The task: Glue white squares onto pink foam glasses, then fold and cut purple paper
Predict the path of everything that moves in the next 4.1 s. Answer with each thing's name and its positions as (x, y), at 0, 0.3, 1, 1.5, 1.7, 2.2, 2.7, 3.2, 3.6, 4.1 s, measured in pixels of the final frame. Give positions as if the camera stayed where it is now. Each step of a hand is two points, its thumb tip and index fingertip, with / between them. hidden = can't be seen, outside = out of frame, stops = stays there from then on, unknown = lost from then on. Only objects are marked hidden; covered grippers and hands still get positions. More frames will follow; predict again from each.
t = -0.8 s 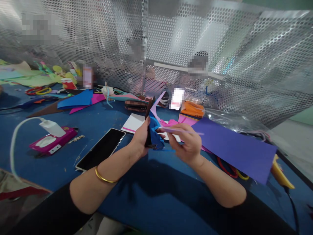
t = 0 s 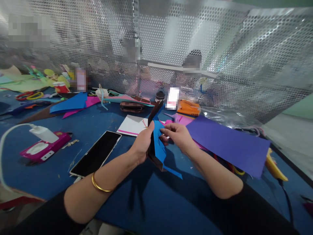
stack of blue, black and brown paper glasses: (157, 144) (160, 142) (159, 144) (163, 144) (162, 145) (152, 135) (147, 130) (152, 136) (148, 133) (154, 117)
lilac paper glasses: (177, 119) (177, 119) (177, 119) (177, 119) (177, 119) (176, 117) (179, 111) (155, 126) (151, 129) (158, 117)
left hand: (154, 122)/(166, 133) (153, 122)/(162, 127) (165, 131)/(168, 132) (168, 138)/(172, 140) (168, 141)/(172, 140) (151, 120)/(157, 128) (142, 116)/(153, 123) (148, 118)/(162, 126) (158, 128)/(157, 129) (164, 138)/(154, 133)
right hand: (159, 129)/(163, 132) (168, 122)/(172, 124) (163, 125)/(163, 127) (164, 125)/(168, 128) (164, 124)/(166, 129) (181, 119)/(174, 122) (182, 117)/(178, 119) (165, 138)/(160, 138) (170, 132)/(164, 131) (153, 125)/(156, 132)

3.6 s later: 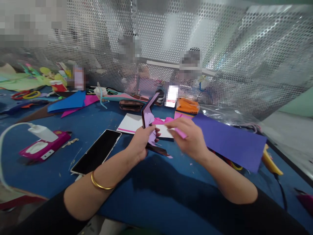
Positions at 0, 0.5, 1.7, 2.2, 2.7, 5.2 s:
stack of blue, black and brown paper glasses: (148, 131) (153, 115) (155, 93) (168, 108) (174, 108) hidden
lilac paper glasses: (151, 127) (158, 114) hidden hidden hidden hidden
light blue paper sheets: (124, 99) (124, 99) (124, 99) (124, 99) (131, 97) (224, 178)
pink paper sheets: (129, 97) (129, 97) (129, 97) (129, 97) (139, 97) (272, 88)
left hand: (157, 126)/(157, 127) (164, 136)/(153, 130) (149, 120)/(149, 119) (148, 114)/(150, 103) (142, 102)/(139, 102) (173, 104)/(174, 99)
right hand: (170, 129)/(163, 128) (152, 123)/(155, 130) (172, 93)/(170, 92) (179, 108)/(175, 108) (180, 107)/(178, 107) (301, 78)/(285, 77)

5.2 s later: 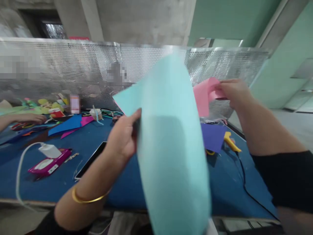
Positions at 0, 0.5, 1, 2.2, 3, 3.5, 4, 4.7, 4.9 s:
light blue paper sheets: (171, 144) (177, 174) (193, 188) (193, 188) (155, 146) (163, 137) (134, 146) stops
pink paper sheets: (205, 95) (217, 137) (177, 157) (183, 182) (182, 185) (178, 179) (171, 147) stops
left hand: (144, 112)/(147, 109) (151, 161)/(149, 155) (164, 175)/(151, 141) (150, 163)/(141, 152) (148, 160)/(143, 152) (147, 153)/(144, 148) (143, 151)/(141, 145) (151, 153)/(148, 142) (150, 149)/(148, 143)
right hand: (216, 88)/(212, 88) (220, 110)/(218, 112) (186, 135)/(182, 135) (190, 161)/(195, 153) (188, 167)/(189, 153) (187, 162)/(185, 154) (186, 132)/(186, 131) (181, 138)/(183, 134) (183, 134)/(184, 117)

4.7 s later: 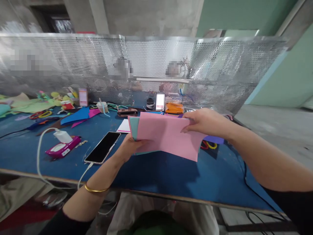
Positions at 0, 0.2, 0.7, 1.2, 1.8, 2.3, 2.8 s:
light blue paper sheets: (135, 128) (133, 127) (132, 126) (207, 122) (221, 129) (213, 138) (170, 168)
pink paper sheets: (169, 135) (169, 134) (172, 133) (170, 136) (175, 133) (175, 133) (174, 142)
left hand: (152, 141)/(150, 131) (151, 138)/(149, 132) (151, 137)/(148, 131) (150, 140)/(149, 131) (151, 137)/(150, 132) (150, 141)/(150, 136) (146, 148)/(149, 144)
right hand: (182, 129)/(184, 125) (183, 124)/(185, 108) (192, 140)/(192, 130) (190, 143)/(191, 138) (194, 140)/(194, 137) (194, 143)/(194, 143) (194, 140)/(191, 140)

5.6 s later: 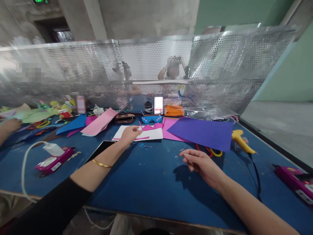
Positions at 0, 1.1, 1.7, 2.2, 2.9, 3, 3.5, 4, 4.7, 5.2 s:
pink glasses with white squares: (151, 127) (140, 121) (152, 122) (152, 120) (152, 119) (154, 119) (154, 118) (151, 118) (149, 119) (149, 119)
left hand: (144, 132)/(140, 129) (144, 118)/(142, 117) (144, 119)/(142, 118) (146, 119)/(141, 119) (144, 118)/(145, 114) (148, 119)/(150, 113) (149, 118)/(155, 114) (146, 116)/(149, 109) (175, 147)/(176, 152) (178, 146)/(177, 157)
right hand: (183, 154)/(180, 156) (163, 122)/(157, 118) (160, 118)/(159, 119) (162, 119)/(164, 116) (161, 120)/(163, 117) (160, 120)/(163, 117) (156, 119)/(158, 117) (165, 122)/(164, 123) (176, 151)/(177, 154) (178, 147)/(179, 152)

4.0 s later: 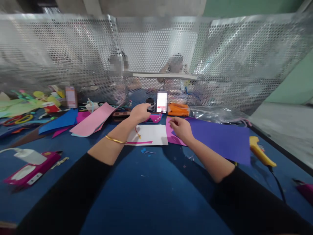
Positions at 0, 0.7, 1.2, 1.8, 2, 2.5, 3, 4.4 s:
left hand: (149, 115)/(152, 107) (185, 156)/(186, 163) (191, 158)/(188, 170) (162, 147)/(166, 144) (139, 144)/(142, 145) (143, 150)/(144, 148) (142, 151)/(142, 152) (143, 149)/(144, 150)
right hand: (171, 123)/(169, 124) (187, 161)/(187, 166) (189, 157)/(190, 163) (191, 153)/(189, 155) (191, 152)/(193, 160) (187, 156)/(184, 152) (186, 157)/(183, 154) (185, 160)/(182, 155)

